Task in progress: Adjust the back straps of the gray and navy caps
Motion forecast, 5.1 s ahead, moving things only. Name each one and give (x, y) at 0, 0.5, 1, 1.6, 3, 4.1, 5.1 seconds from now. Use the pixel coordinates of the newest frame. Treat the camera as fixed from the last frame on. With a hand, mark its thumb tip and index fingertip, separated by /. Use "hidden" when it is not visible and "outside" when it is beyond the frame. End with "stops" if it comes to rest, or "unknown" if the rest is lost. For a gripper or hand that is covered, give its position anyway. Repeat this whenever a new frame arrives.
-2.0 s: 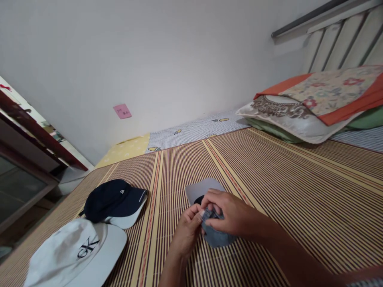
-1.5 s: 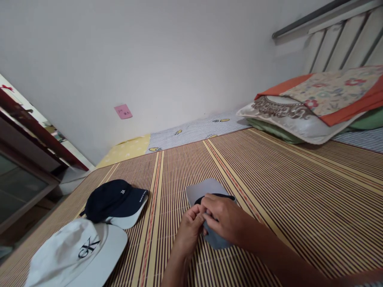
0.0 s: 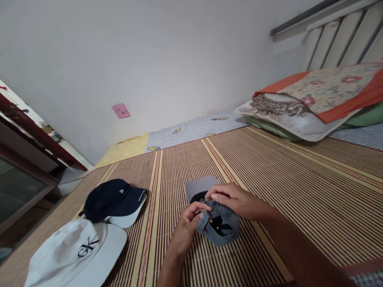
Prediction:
left hand: (207, 211)/(209, 211) (208, 216)/(200, 210) (203, 207)/(194, 208) (203, 208)/(201, 219) (202, 214)/(203, 218) (197, 209)/(197, 211) (203, 209)/(198, 219)
right hand: (211, 197)/(205, 202) (216, 217)/(207, 208) (210, 210)/(205, 204) (210, 212)/(204, 207) (223, 211)/(218, 209) (220, 217)/(210, 206) (210, 214)/(204, 211)

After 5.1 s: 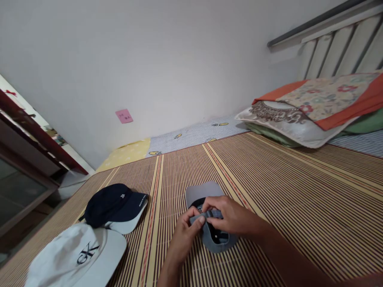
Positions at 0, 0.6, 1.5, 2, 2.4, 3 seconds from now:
left hand: (204, 216)/(199, 225) (202, 212)/(198, 225) (198, 213)/(199, 211) (194, 218)/(193, 222) (191, 215)/(190, 220) (187, 217)/(182, 225)
right hand: (211, 221)/(205, 217) (210, 219)/(205, 214) (229, 184)/(220, 181) (225, 215)/(220, 214) (225, 217)/(230, 217) (229, 220)/(233, 219)

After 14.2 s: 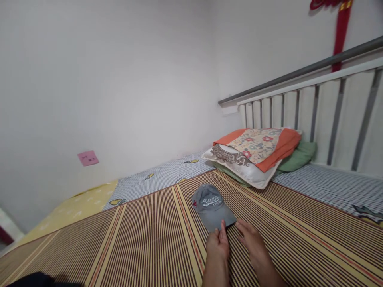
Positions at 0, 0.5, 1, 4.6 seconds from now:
gray baseball cap: (211, 206) (208, 202) (207, 200) (204, 215)
left hand: (215, 219)/(215, 223) (206, 214)/(209, 213) (213, 219)/(212, 216) outside

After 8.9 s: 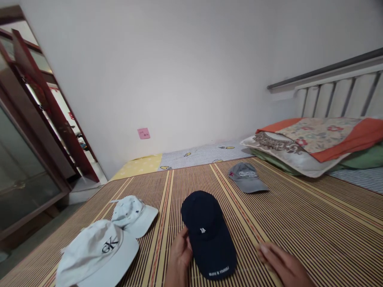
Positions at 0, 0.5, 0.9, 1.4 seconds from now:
navy baseball cap: (207, 231) (210, 229) (213, 205) (222, 216)
left hand: (194, 226)/(195, 219) (193, 220)/(192, 211) (199, 212)/(196, 202) (200, 214)/(203, 206)

